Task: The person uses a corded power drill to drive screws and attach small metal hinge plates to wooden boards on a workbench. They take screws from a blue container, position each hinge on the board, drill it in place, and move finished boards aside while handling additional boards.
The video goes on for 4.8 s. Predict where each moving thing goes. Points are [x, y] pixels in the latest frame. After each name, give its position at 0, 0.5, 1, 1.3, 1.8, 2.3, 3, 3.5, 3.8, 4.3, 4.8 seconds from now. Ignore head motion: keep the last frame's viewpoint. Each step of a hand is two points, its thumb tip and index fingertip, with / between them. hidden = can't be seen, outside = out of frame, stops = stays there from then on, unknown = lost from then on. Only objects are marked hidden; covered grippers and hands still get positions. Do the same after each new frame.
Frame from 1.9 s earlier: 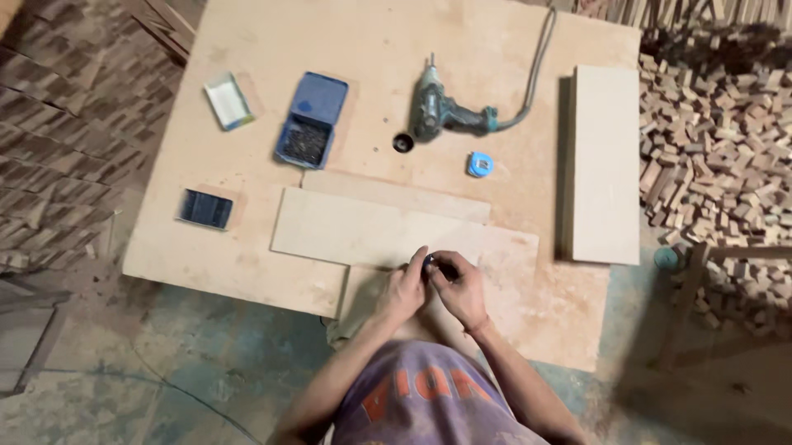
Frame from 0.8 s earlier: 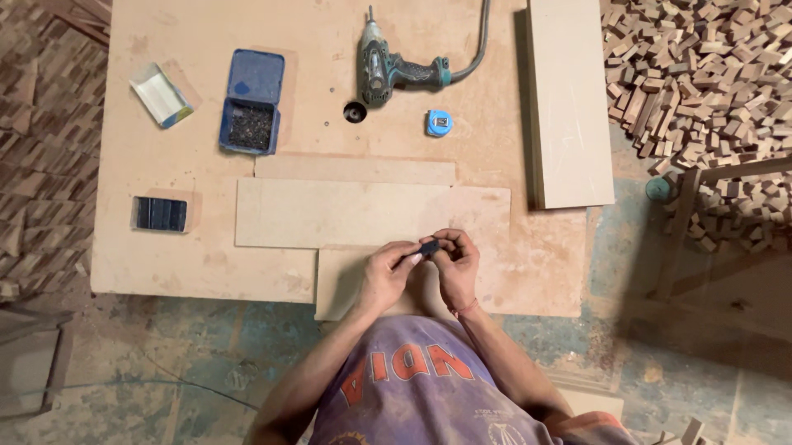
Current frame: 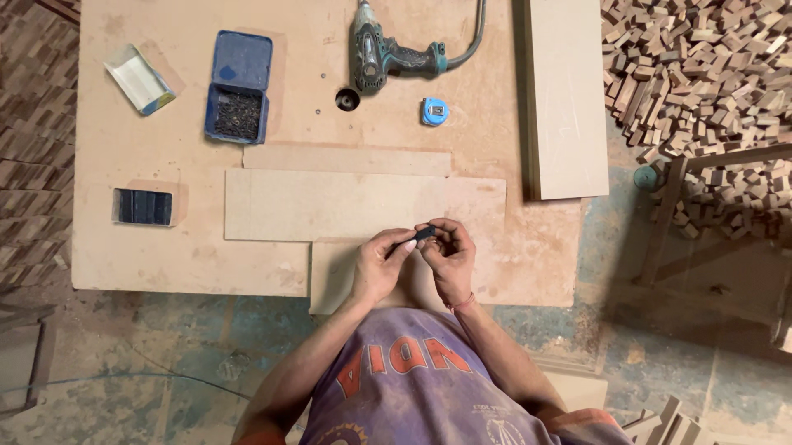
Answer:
small black metal hinge: [424, 232] [425, 234] [414, 233] [407, 237] [410, 246] [407, 248] [408, 248] [415, 243] stops
left hand: [410, 244]/[412, 233] [409, 245]/[411, 234] [396, 233]/[398, 225] [398, 230]/[397, 227] [404, 260]/[405, 249] [402, 258]/[403, 251] [416, 275]/[402, 248] [421, 265]/[411, 244] [418, 262]/[406, 249] [420, 264]/[409, 245] [417, 262]/[409, 243]
right hand: [422, 242]/[430, 223] [427, 242]/[432, 222] [423, 246]/[428, 221] [423, 250]/[414, 235] [430, 260]/[423, 246] [433, 254]/[435, 244] [437, 232]/[441, 219] [279, 137]/[265, 122] [228, 112]/[207, 93] [241, 118]/[234, 112] [248, 92]/[233, 86]

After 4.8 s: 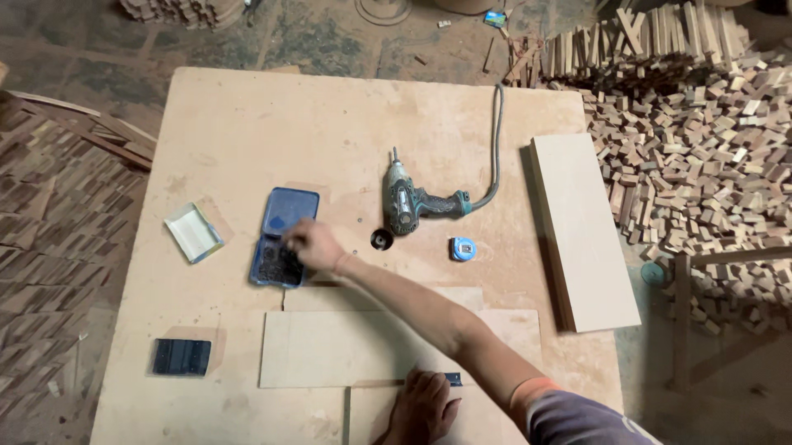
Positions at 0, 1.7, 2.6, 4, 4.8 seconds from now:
teal corded power drill: [410, 201] [410, 201] [406, 199] [547, 444] outside
small black screw: hidden hidden [395, 145] [477, 371] [461, 389]
right hand: [292, 242]/[280, 238] [390, 141]/[397, 143] [412, 173]/[423, 161] outside/[542, 432] outside/[527, 431]

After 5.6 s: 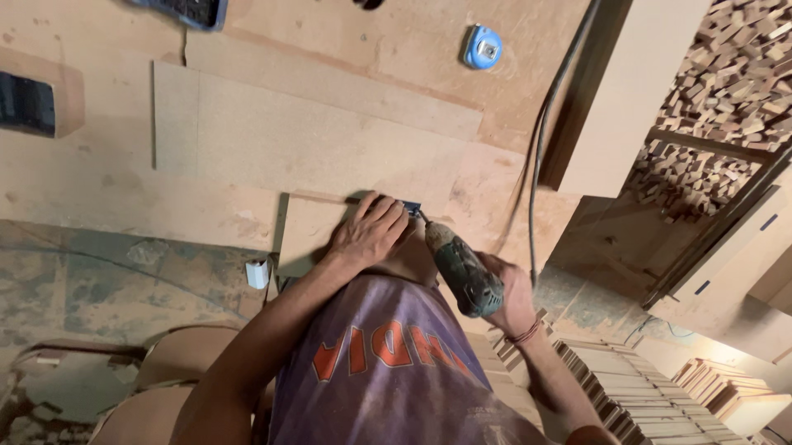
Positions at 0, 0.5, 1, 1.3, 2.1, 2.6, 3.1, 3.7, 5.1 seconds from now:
teal corded power drill: [464, 271] [465, 265] [463, 268] [460, 264] [515, 241] [475, 250] [473, 250] [455, 260] [449, 268]
small black screw: hidden hidden hidden hidden hidden hidden outside [395, 186] [408, 208]
left hand: [400, 229]/[404, 211] [400, 238]/[410, 224] [408, 244]/[409, 219] [408, 240]/[408, 217] [261, 31]/[248, 2] outside outside [388, 180]/[388, 179] [392, 226]/[389, 205]
right hand: [463, 281]/[468, 255] [474, 290]/[479, 236] [480, 291]/[493, 247] [478, 279]/[480, 240] [504, 263]/[514, 233] [481, 266]/[487, 235] [479, 266]/[485, 234] [458, 275]/[457, 246] [455, 279]/[456, 249]

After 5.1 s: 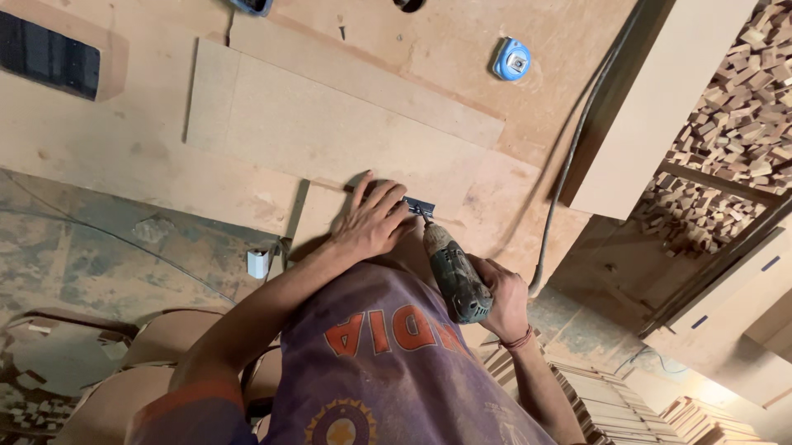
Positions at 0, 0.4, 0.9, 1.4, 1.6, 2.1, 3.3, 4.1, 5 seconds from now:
small black screw: [342, 32] [342, 32] [342, 32] [342, 32] [342, 32] [342, 32] [342, 32] [402, 157] [408, 216]
left hand: [403, 230]/[403, 209] [402, 227]/[404, 208] [411, 231]/[406, 212] [414, 234]/[408, 217] [413, 236]/[408, 217] [411, 235]/[408, 214] [316, 23]/[330, 11] [399, 143]/[402, 139] [407, 207]/[419, 212]
right hand: [461, 287]/[465, 257] [461, 287]/[465, 257] [469, 283]/[480, 241] [480, 292]/[491, 240] [481, 285]/[485, 239] [475, 281]/[477, 236] [451, 289]/[460, 255] [458, 278]/[464, 248] [454, 294]/[455, 262]

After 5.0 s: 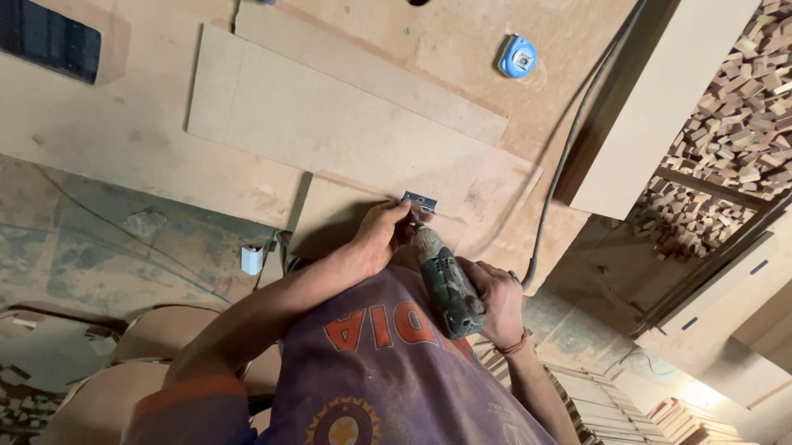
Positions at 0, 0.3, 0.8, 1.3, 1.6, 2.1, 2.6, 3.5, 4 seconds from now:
small black metal hinge: [420, 201] [420, 201] [420, 201] [420, 201] [420, 201] [420, 201] [420, 201] [413, 191] [412, 182]
teal corded power drill: [448, 283] [445, 277] [449, 271] [454, 270] [439, 239] [435, 232] [432, 230] [517, 162] [514, 158]
left hand: [409, 203]/[420, 209] [412, 213]/[424, 221] [414, 214]/[425, 221] [429, 229]/[430, 216] [480, 310]/[487, 286] [478, 303]/[481, 281] [474, 301]/[478, 282] [399, 216]/[408, 197] [360, 211]/[332, 162]
right hand: [454, 290]/[456, 259] [451, 287]/[454, 255] [448, 283]/[453, 251] [449, 285]/[464, 249] [467, 281]/[465, 267] [469, 270]/[461, 251] [457, 271]/[455, 243] [509, 195]/[542, 167] [421, 231]/[451, 220]

